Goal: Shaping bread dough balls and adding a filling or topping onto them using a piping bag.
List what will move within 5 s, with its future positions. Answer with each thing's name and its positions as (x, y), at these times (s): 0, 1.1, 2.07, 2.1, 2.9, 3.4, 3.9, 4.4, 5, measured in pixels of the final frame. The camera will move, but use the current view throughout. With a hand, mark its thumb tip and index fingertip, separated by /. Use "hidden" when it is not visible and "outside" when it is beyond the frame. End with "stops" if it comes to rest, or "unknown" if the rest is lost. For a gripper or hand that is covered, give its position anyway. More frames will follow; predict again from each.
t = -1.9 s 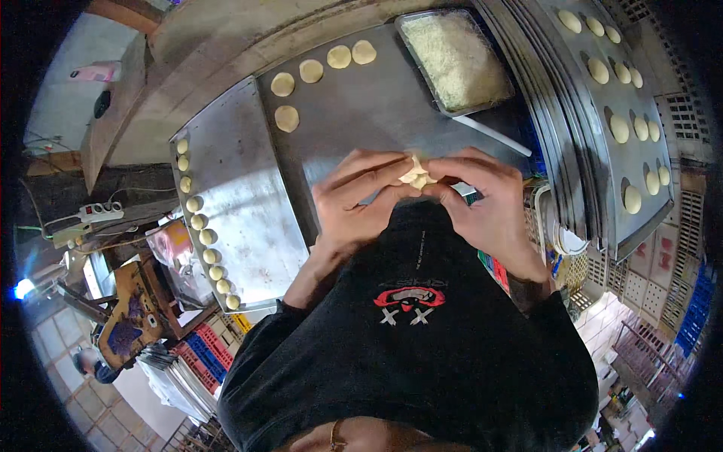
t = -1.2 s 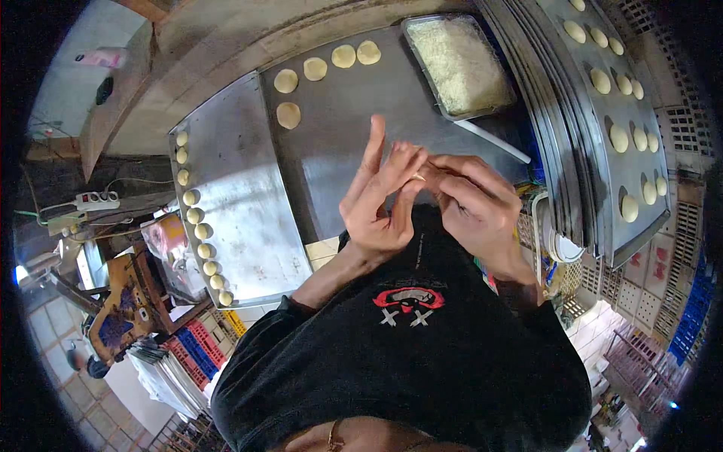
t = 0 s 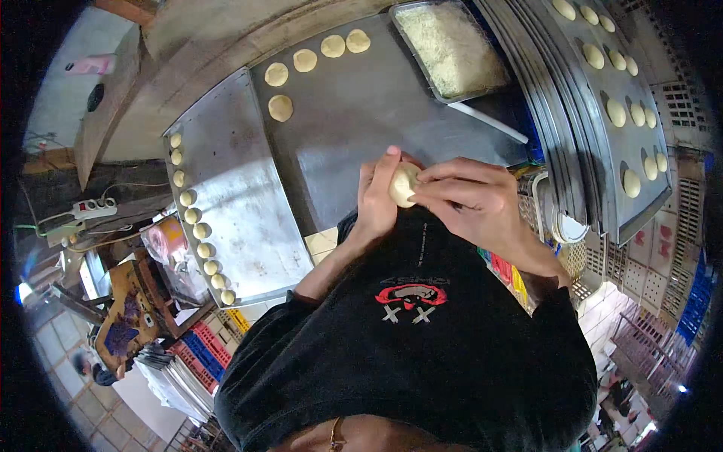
pale dough ball: (404, 185) (490, 171) outside outside outside stops
left hand: (384, 145)/(413, 169) (475, 129)/(494, 172) outside outside outside outside outside (555, 21)/(550, 4) outside
right hand: (423, 200)/(419, 184) (507, 190)/(504, 176) (499, 200)/(496, 189) (501, 200)/(501, 187) (517, 198)/(514, 188) (512, 197)/(509, 190) (502, 194)/(501, 189) (508, 186)/(502, 184) (514, 188)/(516, 176)

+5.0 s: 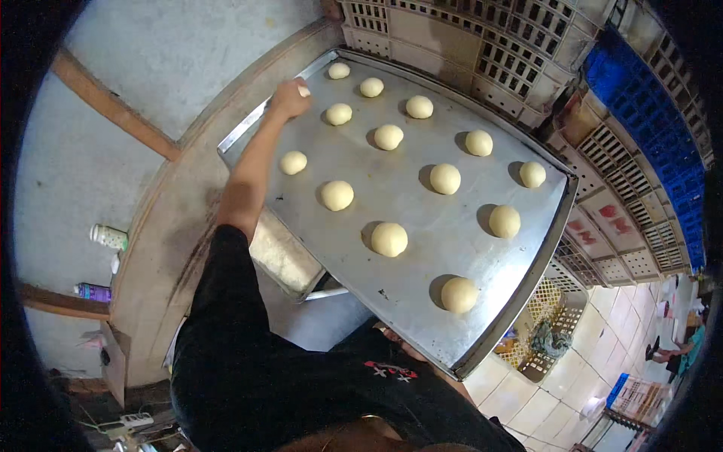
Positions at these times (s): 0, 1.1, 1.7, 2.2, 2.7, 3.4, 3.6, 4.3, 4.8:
filled dough piece: (213, 345) (213, 345) (213, 345) (213, 345) (213, 345) (208, 321) (212, 344) (240, 354) (262, 337)
left hand: (313, 97)/(309, 87) (411, 166)/(419, 134) (487, 213)/(499, 173) (519, 255)/(538, 213) (286, 351)/(271, 345) (211, 332)/(207, 328) (203, 355)/(201, 344) (233, 374)/(225, 357) (248, 358)/(242, 340)
right hand: (392, 334)/(393, 319) (395, 333)/(393, 329) (398, 338)/(399, 330) (393, 349)/(398, 343) (343, 355)/(345, 345) (274, 368)/(273, 359) (236, 359)/(234, 352) (257, 358)/(249, 350) (279, 345)/(282, 334)

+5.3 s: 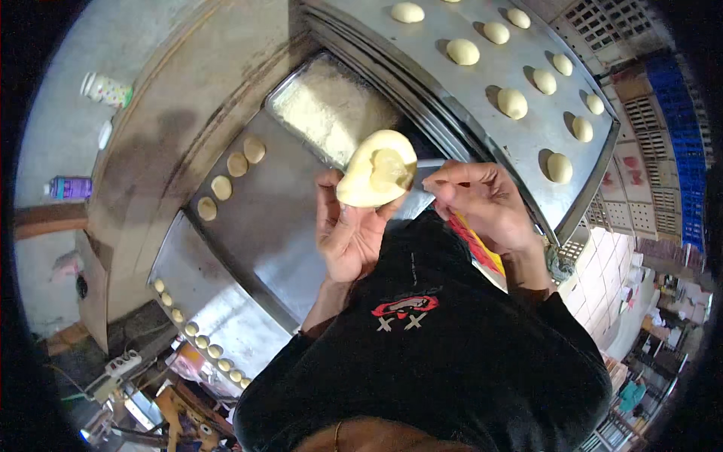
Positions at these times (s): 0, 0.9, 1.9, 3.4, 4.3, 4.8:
filled dough piece: (378, 169) (339, 197) (327, 281) (258, 365) (281, 372) (264, 404)
left hand: (350, 203)/(339, 174) (308, 226)/(302, 195) (296, 276)/(319, 234) (288, 328)/(265, 312) (310, 323)/(274, 319) (259, 358)/(276, 338)
right hand: (443, 191)/(429, 179) (512, 87)/(511, 67) (361, 255)/(360, 243) (294, 332)/(281, 325) (314, 313)/(297, 319) (294, 364)/(283, 359)

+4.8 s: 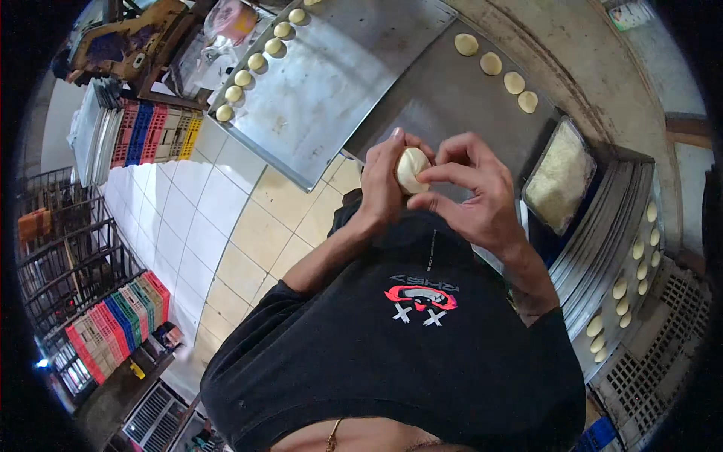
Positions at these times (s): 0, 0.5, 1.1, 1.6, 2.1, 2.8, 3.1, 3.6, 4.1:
filled dough piece: (412, 171) (340, 152) (303, 147) (311, 146) stops
filled dough piece: (465, 44) (465, 44) (465, 44) (465, 44) (465, 44) (489, 143) (510, 159) (503, 148) (503, 185)
left hand: (394, 130)/(424, 155) (343, 111)/(388, 148) (324, 147)/(307, 138) (312, 160)/(308, 136) (446, 63)/(442, 53) (480, 110)/(491, 111) (510, 168)/(514, 147) (510, 136)/(514, 124) (516, 179)/(529, 166)
right hand: (422, 192)/(431, 177) (377, 163)/(366, 149) (384, 177)/(390, 172) (437, 196)/(442, 194) (469, 213)/(475, 207) (518, 162)/(512, 155) (509, 171)/(526, 167) (523, 189)/(534, 177) (517, 214)/(534, 194)

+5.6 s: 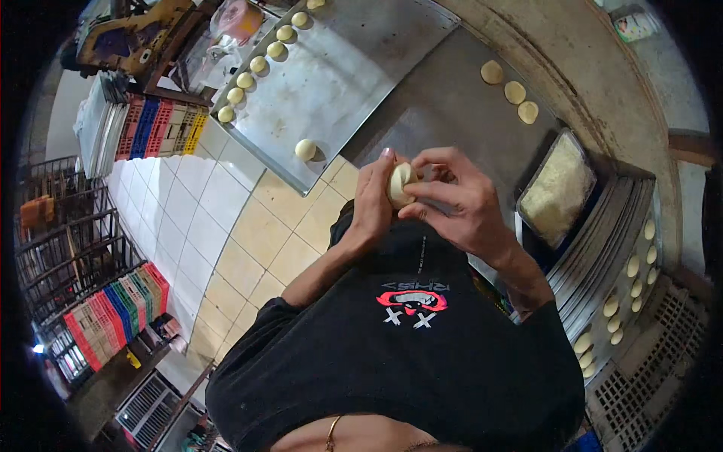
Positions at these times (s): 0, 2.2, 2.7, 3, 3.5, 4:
filled dough piece: (402, 185) (335, 121) (334, 112) stops
filled dough piece: (491, 72) (491, 72) (491, 72) (485, 67) (503, 148) (535, 171)
left hand: (383, 148)/(414, 170) (338, 132)/(347, 115) (463, 94)/(465, 77) (482, 67)/(479, 59) (469, 126)/(480, 127) (502, 172)/(510, 153)
right hand: (411, 201)/(418, 188) (400, 144)/(407, 128) (467, 215)/(475, 210) (481, 220)/(490, 215) (505, 167)/(501, 161) (506, 192)/(535, 175)

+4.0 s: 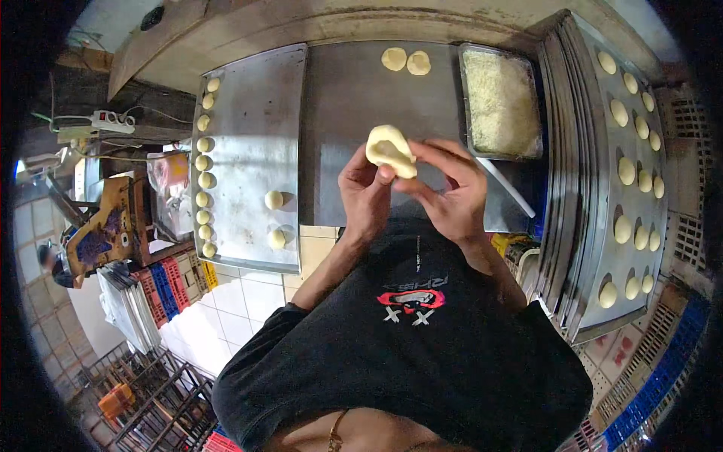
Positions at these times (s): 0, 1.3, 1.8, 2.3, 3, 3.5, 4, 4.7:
filled dough piece: (390, 150) (322, 193) (298, 194) (271, 196) (280, 204) (275, 202) (271, 168) (284, 147)
left hand: (384, 166)/(389, 137) (338, 206)/(320, 174) (310, 204)/(303, 176) (260, 193)/(280, 171) (271, 176)/(309, 195) (267, 177)/(302, 190) (287, 163)/(273, 156) (293, 152)/(282, 136)
right hand: (402, 178)/(419, 139) (345, 198)/(331, 178) (315, 189)/(306, 182) (282, 204)/(286, 193) (291, 207)/(281, 198) (285, 205)/(275, 199) (312, 186)/(312, 175) (368, 197)/(372, 186)

